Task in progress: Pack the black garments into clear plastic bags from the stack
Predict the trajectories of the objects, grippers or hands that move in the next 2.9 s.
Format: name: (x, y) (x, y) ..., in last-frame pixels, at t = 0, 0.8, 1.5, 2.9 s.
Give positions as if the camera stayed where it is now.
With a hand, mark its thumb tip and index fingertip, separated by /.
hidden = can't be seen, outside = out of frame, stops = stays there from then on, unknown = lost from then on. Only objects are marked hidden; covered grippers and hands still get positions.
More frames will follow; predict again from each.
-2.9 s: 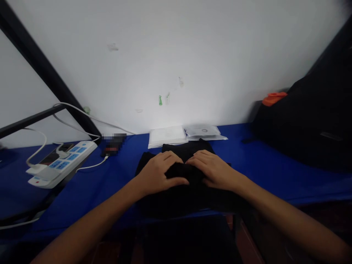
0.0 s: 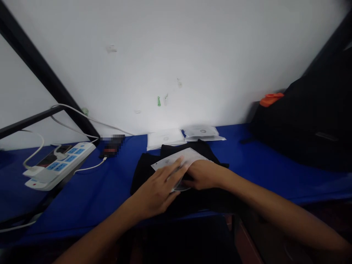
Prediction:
clear plastic bag: (179, 163) (189, 153) (171, 153) (168, 154)
left hand: (177, 189)/(187, 169) (166, 170)/(169, 172) (162, 169)/(165, 172) (162, 169)/(165, 171)
right hand: (181, 179)/(181, 173) (170, 175)/(172, 170) (177, 166)/(175, 170) (171, 175)/(173, 178)

